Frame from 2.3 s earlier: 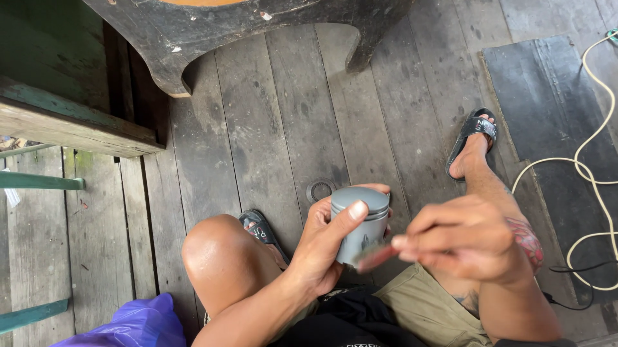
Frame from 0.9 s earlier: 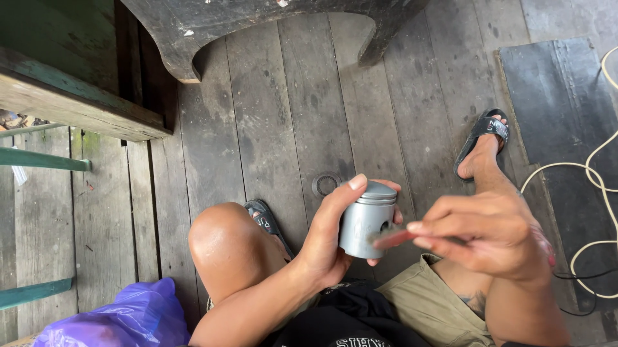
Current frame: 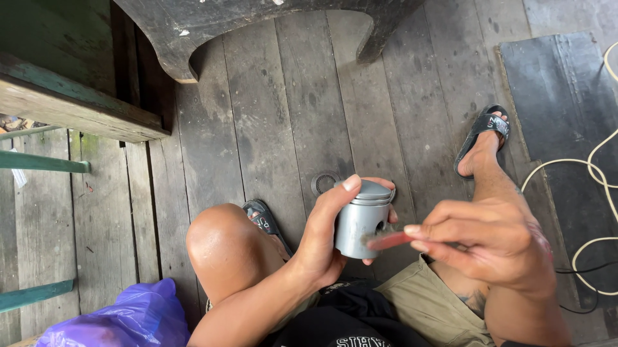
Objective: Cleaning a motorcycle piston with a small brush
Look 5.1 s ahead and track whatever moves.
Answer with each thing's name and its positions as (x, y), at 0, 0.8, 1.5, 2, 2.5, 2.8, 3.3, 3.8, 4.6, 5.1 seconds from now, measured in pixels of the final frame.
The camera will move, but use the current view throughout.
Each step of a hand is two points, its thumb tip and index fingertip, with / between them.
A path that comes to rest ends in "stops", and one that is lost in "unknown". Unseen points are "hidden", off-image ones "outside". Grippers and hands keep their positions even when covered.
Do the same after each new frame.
silver motorcycle piston: (363, 220) (346, 208) (314, 210) (339, 208) (352, 209) (360, 229) (349, 217) (351, 215) (351, 209) (353, 203)
small red-handled wire brush: (411, 235) (406, 231) (413, 234) (415, 215) (432, 228) (414, 238) (432, 224) (421, 222) (416, 220) (409, 220)
left hand: (358, 179)/(395, 189) (339, 186)/(364, 171) (294, 201)/(327, 165) (334, 183)/(358, 168) (385, 220)/(369, 179) (390, 255)/(384, 199) (337, 172)/(387, 183) (336, 166)/(387, 184) (351, 178)/(372, 174) (360, 176)/(373, 173)
right hand: (416, 240)/(417, 233) (404, 238)/(405, 232) (413, 242)/(403, 228) (412, 217)/(409, 207) (411, 233)/(403, 223) (415, 251)/(411, 247) (437, 227)/(427, 218) (423, 228)/(423, 212) (417, 223)/(417, 216) (413, 220)/(411, 218)

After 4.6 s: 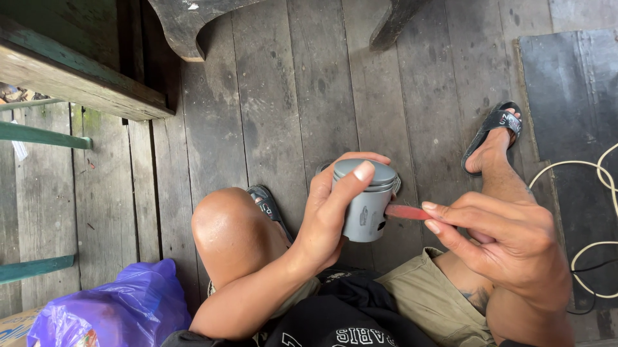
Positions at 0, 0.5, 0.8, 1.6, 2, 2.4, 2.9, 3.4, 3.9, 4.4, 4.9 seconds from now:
silver motorcycle piston: (365, 200) (367, 194) (367, 191) (309, 157) (335, 149) (346, 154) (352, 159) (337, 157) (347, 169) (363, 175) (335, 159)
small red-handled wire brush: (430, 215) (422, 215) (424, 212) (459, 196) (439, 199) (421, 204) (405, 210) (413, 208) (397, 225) (411, 225) (403, 219)
left hand: (368, 169)/(388, 165) (377, 167)/(388, 164) (372, 157)/(390, 162) (262, 126)/(329, 119) (298, 131)/(354, 128) (311, 138)/(358, 131) (327, 152)/(359, 139) (304, 148)/(351, 137) (322, 169)/(340, 138) (339, 174)/(350, 141) (304, 154)/(336, 138)
right hand: (430, 218)/(431, 211) (427, 215)/(425, 213) (428, 212)/(427, 206) (458, 198)/(455, 186) (446, 218)/(449, 202) (428, 215)/(427, 195) (402, 215)/(396, 202) (420, 215)/(419, 204) (386, 222)/(377, 208) (394, 210)/(390, 217) (405, 228)/(395, 216)

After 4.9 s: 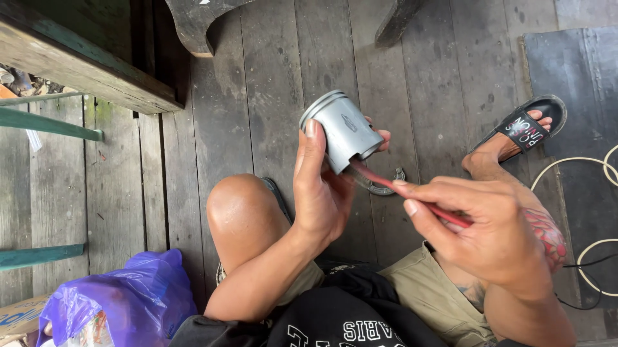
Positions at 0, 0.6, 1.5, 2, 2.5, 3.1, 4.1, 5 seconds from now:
silver motorcycle piston: (341, 132) (371, 142) (345, 160) (388, 263) (396, 270) (434, 309) (359, 283) (363, 291)
small red-handled wire brush: (406, 191) (394, 175) (471, 201) (462, 253) (473, 268) (522, 307) (408, 297) (406, 288)
left hand: (312, 126)/(342, 114) (358, 132)/(355, 128) (326, 146)/(331, 141) (358, 242)/(402, 233) (379, 252)/(402, 232) (414, 302)/(453, 257) (335, 281)/(379, 253) (348, 270)/(385, 260)
right hand: (408, 200)/(398, 189) (401, 194)/(386, 172) (488, 211)/(487, 189) (475, 268)/(460, 246) (481, 273)/(472, 255) (540, 320)/(519, 293) (419, 310)/(413, 294) (421, 302)/(414, 284)

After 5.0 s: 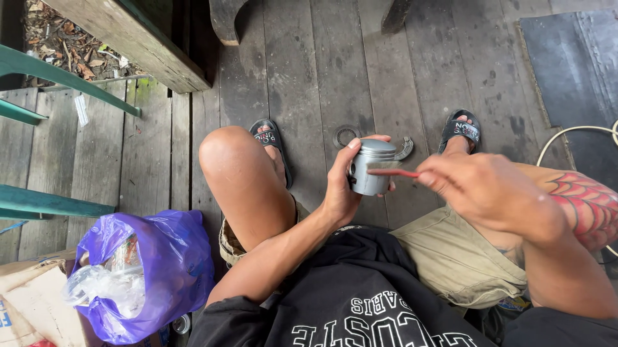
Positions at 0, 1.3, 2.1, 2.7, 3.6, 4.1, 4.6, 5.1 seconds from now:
small red-handled wire brush: (411, 174) (404, 166) (396, 190) (393, 197) (404, 184) (408, 169) (398, 187) (402, 173)
left hand: (358, 140)/(391, 141) (352, 140)/(387, 140) (353, 140)/(385, 141) (353, 139)/(386, 140) (352, 139)/(386, 140) (351, 139)/(386, 140) (351, 138)/(385, 139) (344, 141)/(378, 136)
right hand: (425, 180)/(419, 175) (414, 170)/(413, 167) (401, 191)/(416, 195) (398, 199)/(412, 202) (409, 187)/(415, 185) (417, 173)/(419, 173) (405, 189)/(416, 189) (408, 174)/(419, 180)

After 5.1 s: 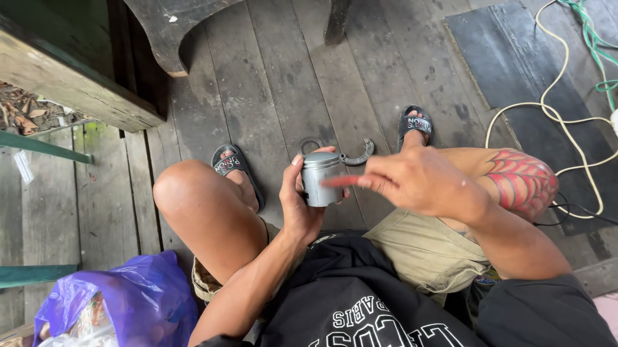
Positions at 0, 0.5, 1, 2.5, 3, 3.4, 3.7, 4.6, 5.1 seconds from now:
small red-handled wire brush: (357, 180) (357, 183) (356, 192) (366, 169) (357, 190) (363, 167) (360, 176) (362, 171) (365, 167)
right hand: (362, 181)/(375, 184) (361, 182)/(373, 187) (359, 194)/(380, 194) (376, 171)/(390, 169) (360, 188)/(378, 191) (370, 170)/(386, 171) (366, 176)/(381, 179) (365, 170)/(382, 178) (367, 164)/(384, 174)

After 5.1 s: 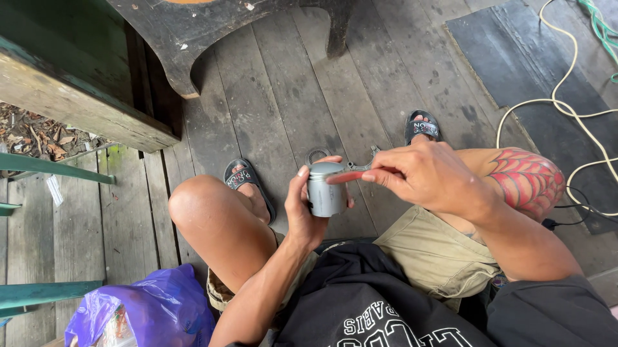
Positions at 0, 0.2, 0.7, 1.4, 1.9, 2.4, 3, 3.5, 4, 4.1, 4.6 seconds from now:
small red-handled wire brush: (363, 174) (361, 178) (364, 183) (361, 174) (352, 203) (362, 176) (363, 173) (354, 201) (362, 174) (356, 184) (358, 185)
left hand: (302, 169)/(337, 156) (304, 173)/(338, 158) (301, 182)/(333, 160) (287, 174)/(328, 158) (291, 173)/(330, 158) (290, 172)/(328, 157) (289, 171)/(328, 156) (287, 171)/(324, 155) (291, 171)/(331, 156) stops
right hand: (365, 172)/(383, 180) (361, 175)/(380, 184) (363, 180)/(383, 187) (362, 176)/(379, 184) (354, 202)/(367, 201) (367, 175)/(381, 181) (369, 171)/(384, 180) (357, 199)/(374, 203) (366, 176)/(381, 183) (359, 183)/(372, 190) (362, 181)/(373, 188)

